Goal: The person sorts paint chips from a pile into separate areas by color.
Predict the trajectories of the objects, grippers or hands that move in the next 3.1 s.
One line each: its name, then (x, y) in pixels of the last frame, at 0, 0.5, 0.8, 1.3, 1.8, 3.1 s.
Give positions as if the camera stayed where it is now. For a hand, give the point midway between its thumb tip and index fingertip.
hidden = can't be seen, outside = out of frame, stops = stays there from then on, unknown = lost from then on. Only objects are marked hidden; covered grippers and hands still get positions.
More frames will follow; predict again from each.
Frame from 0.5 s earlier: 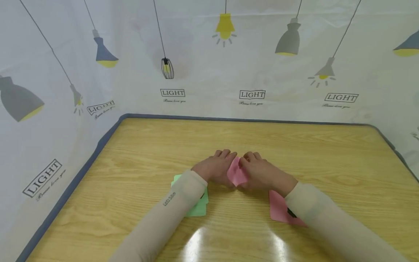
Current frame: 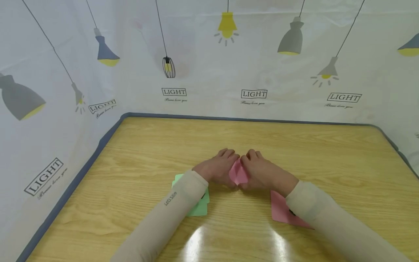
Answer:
pink paint chip: (238, 172) (239, 172) (241, 172) (260, 175) (297, 194) (303, 207)
left hand: (238, 169) (240, 169) (240, 168) (255, 174) (287, 195) (293, 205)
right hand: (239, 170) (240, 169) (242, 170) (257, 173) (291, 192) (296, 205)

